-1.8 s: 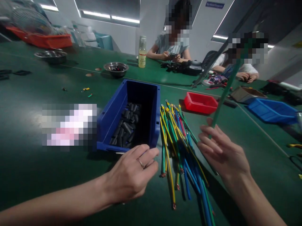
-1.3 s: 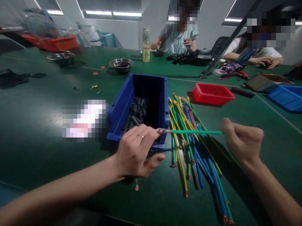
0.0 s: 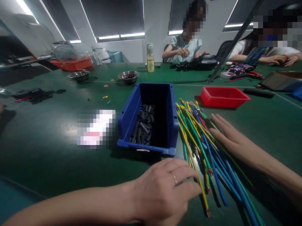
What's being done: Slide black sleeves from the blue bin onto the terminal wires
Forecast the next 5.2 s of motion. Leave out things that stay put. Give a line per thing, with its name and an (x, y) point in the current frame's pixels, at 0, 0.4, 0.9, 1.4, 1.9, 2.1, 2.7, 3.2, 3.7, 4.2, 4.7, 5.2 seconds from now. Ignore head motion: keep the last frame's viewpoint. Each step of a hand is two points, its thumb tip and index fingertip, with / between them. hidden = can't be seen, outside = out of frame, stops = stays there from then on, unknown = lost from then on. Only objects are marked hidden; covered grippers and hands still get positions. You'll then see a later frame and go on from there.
bundle of coloured terminal wires: (205, 151) (201, 151) (197, 152) (195, 149) (196, 150) (195, 150) (194, 149) (193, 148) (198, 151) (201, 150) (198, 146) (200, 147)
left hand: (195, 200)/(201, 189) (206, 215)/(215, 178) outside/(223, 197) (198, 225)/(217, 216) (199, 213)/(218, 196) (200, 212)/(217, 196) (199, 211)/(216, 196) (199, 209)/(214, 194) outside/(221, 200) outside/(230, 196) outside/(220, 173) outside/(225, 187)
right hand: (209, 130)/(209, 117) (200, 141)/(197, 120) (190, 149)/(184, 126) (194, 148)/(188, 126) (192, 149)/(184, 129) (192, 150)/(184, 129) (192, 150)/(184, 129) (192, 151)/(184, 130) (206, 133)/(204, 127) (206, 134)/(198, 127) (206, 135)/(198, 125) (203, 136)/(197, 126)

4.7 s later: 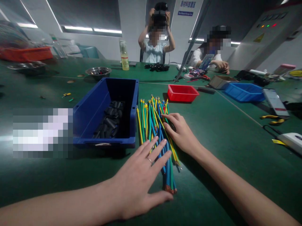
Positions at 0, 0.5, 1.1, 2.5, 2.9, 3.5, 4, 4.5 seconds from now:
bundle of coloured terminal wires: (156, 133) (155, 133) (159, 135) (158, 134) (159, 134) (153, 140) stops
green and yellow terminal wire: hidden hidden hidden (195, 127) (191, 125) (198, 127) (189, 129) (188, 129)
left hand: (172, 200)/(172, 153) (169, 196)/(174, 163) (159, 195)/(181, 170) (160, 191)/(174, 165) (159, 185)/(173, 160) (119, 117)/(123, 110) (121, 125)/(124, 120) (121, 128)/(122, 125)
right hand: (165, 123)/(160, 116) (162, 125)/(160, 118) (171, 121)/(169, 115) (184, 126)/(194, 132) (181, 122)/(183, 123) (190, 120)/(188, 117) (180, 119)/(178, 114) (181, 118)/(178, 114)

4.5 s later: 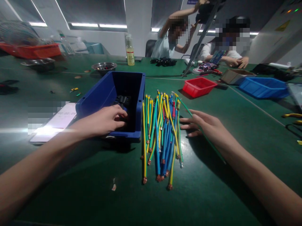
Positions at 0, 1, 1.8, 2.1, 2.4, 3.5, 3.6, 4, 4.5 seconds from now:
green and yellow terminal wire: (198, 126) (196, 120) (187, 120) (192, 120) (194, 121) (193, 127) (193, 128) (190, 132) (190, 133)
black sleeve: hidden hidden hidden (130, 110) (128, 113) (138, 125) (138, 125) (141, 127) (143, 130)
left hand: (127, 123)/(128, 119) (127, 120)/(130, 118) (131, 115)/(137, 109) (130, 114)/(132, 108) (131, 116)/(132, 111) (141, 131)/(146, 108) (141, 131)/(146, 109) (143, 131)/(148, 115) (145, 133)/(150, 123)
right hand: (191, 114)/(187, 110) (192, 117)/(186, 119) (184, 123)/(180, 120) (185, 124)/(184, 122) (189, 122)/(186, 121) (186, 130)/(183, 127) (187, 131)/(183, 128) (185, 133)/(180, 131) (186, 133)/(179, 131)

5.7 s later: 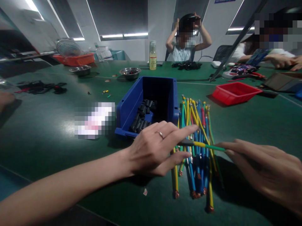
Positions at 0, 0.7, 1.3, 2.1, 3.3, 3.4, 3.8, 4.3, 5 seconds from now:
green and yellow terminal wire: (234, 151) (237, 150) (245, 156) (240, 154) (240, 154) (241, 154) (241, 154) (241, 156) (237, 159)
black sleeve: (186, 143) (190, 139) (184, 144) (190, 143) (192, 143) (193, 144) (191, 146) stops
left hand: (190, 155)/(193, 130) (184, 145)/(182, 136) (184, 151)/(190, 141) (186, 155)/(189, 138) (175, 145)/(183, 138) (174, 145)/(182, 138) (178, 149)/(184, 141) (179, 148)/(186, 142) (180, 149)/(187, 142)
right hand: (230, 149)/(221, 148) (234, 147)/(228, 147) (231, 149)/(220, 151) (229, 152)/(218, 152) (229, 152)/(224, 155) (229, 152)/(224, 155) (230, 151)/(223, 153) (227, 155)/(222, 157) (224, 154)/(218, 159)

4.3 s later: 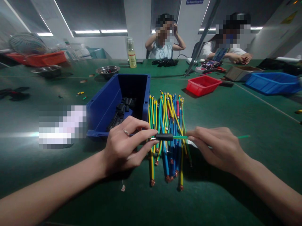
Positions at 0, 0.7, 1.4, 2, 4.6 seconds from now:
green and yellow terminal wire: (199, 137) (196, 140) (196, 139) (210, 129) hidden
black sleeve: (164, 137) (165, 138) (164, 139) (184, 113) hidden
left hand: (152, 140)/(156, 132) (153, 140)/(157, 132) (154, 140)/(158, 134) (153, 136)/(156, 122) (168, 182)/(173, 184)
right hand: (191, 138)/(188, 141) (188, 138)/(187, 143) (185, 141)/(183, 144) (197, 123)/(198, 134) unknown

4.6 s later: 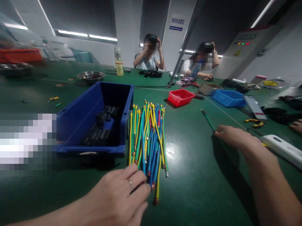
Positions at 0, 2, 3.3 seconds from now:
yellow terminal wire: hidden (188, 126) (171, 154)

